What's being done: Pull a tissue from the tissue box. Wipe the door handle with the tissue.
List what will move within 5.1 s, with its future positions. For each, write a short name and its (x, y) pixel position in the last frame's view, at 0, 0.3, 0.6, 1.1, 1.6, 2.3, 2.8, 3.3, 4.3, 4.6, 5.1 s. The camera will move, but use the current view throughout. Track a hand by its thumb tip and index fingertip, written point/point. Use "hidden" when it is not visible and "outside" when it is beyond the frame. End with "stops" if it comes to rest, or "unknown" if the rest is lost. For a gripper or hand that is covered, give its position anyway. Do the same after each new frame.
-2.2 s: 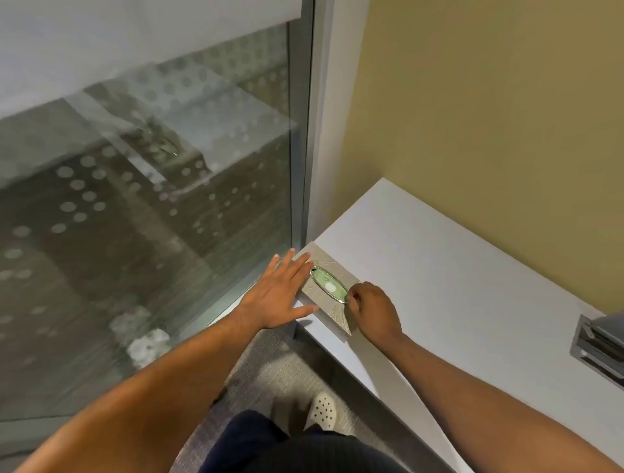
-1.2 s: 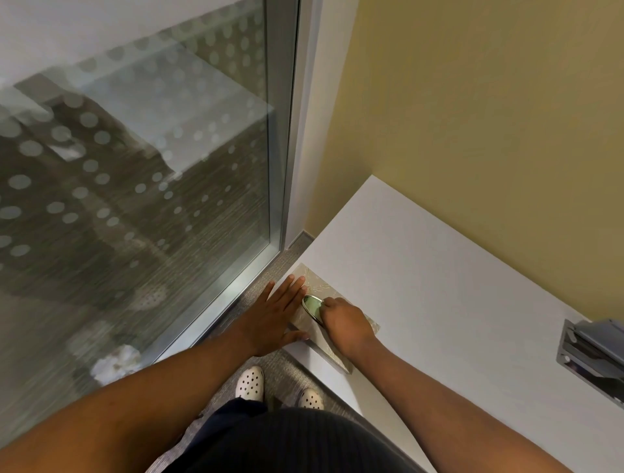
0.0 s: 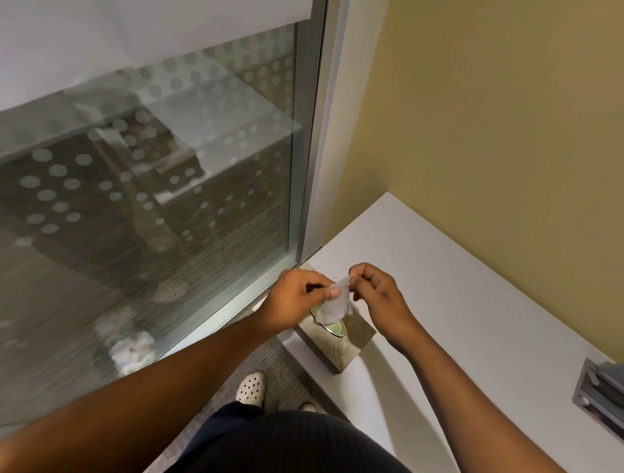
white tissue: (334, 303) (321, 287) (266, 300) (72, 390) outside hidden outside hidden outside outside outside
left hand: (339, 289)/(338, 296) (326, 266)/(325, 276) (247, 274)/(247, 299) outside/(31, 386) outside unknown
right hand: (353, 277)/(347, 285) (323, 285)/(324, 256) (276, 282)/(277, 295) (94, 343)/(105, 367) outside unknown

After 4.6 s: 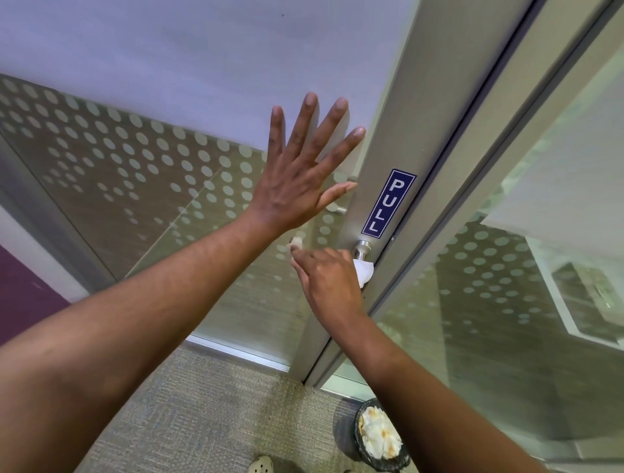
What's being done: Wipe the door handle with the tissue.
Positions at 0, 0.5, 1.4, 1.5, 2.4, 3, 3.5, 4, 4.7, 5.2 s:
white tissue: (362, 271) (307, 262) (310, 261) (331, 267) (342, 269) (348, 262) (355, 268) (305, 270) (297, 263) (344, 297)
right hand: (295, 260)/(296, 253) (313, 269)/(312, 258) (323, 273)/(320, 261) (345, 278)/(339, 265) (360, 266)/(354, 260) (365, 258)/(363, 254) (365, 269)/(363, 265) (303, 270)/(303, 255) (295, 267)/(296, 255) (342, 297)/(339, 282)

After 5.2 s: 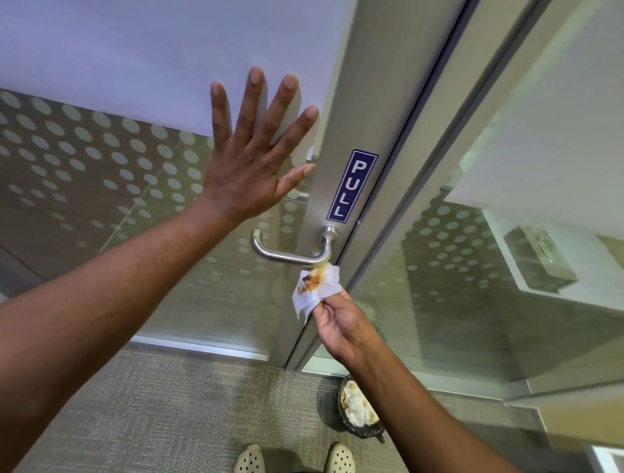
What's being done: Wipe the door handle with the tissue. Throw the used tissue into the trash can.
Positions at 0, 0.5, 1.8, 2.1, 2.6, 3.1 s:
white tissue: (315, 288) (393, 313) (524, 354) (502, 362) (459, 380) (417, 396)
left hand: (310, 161)/(305, 99) (371, 276)/(386, 258) (521, 358)/(519, 340) (496, 362)/(494, 352) (453, 375)/(452, 363) (401, 384)/(405, 383)
right hand: (313, 288)/(309, 272) (403, 317)/(395, 288) (540, 360)/(544, 343) (519, 367)/(516, 353) (460, 383)/(460, 370) (420, 403)/(417, 394)

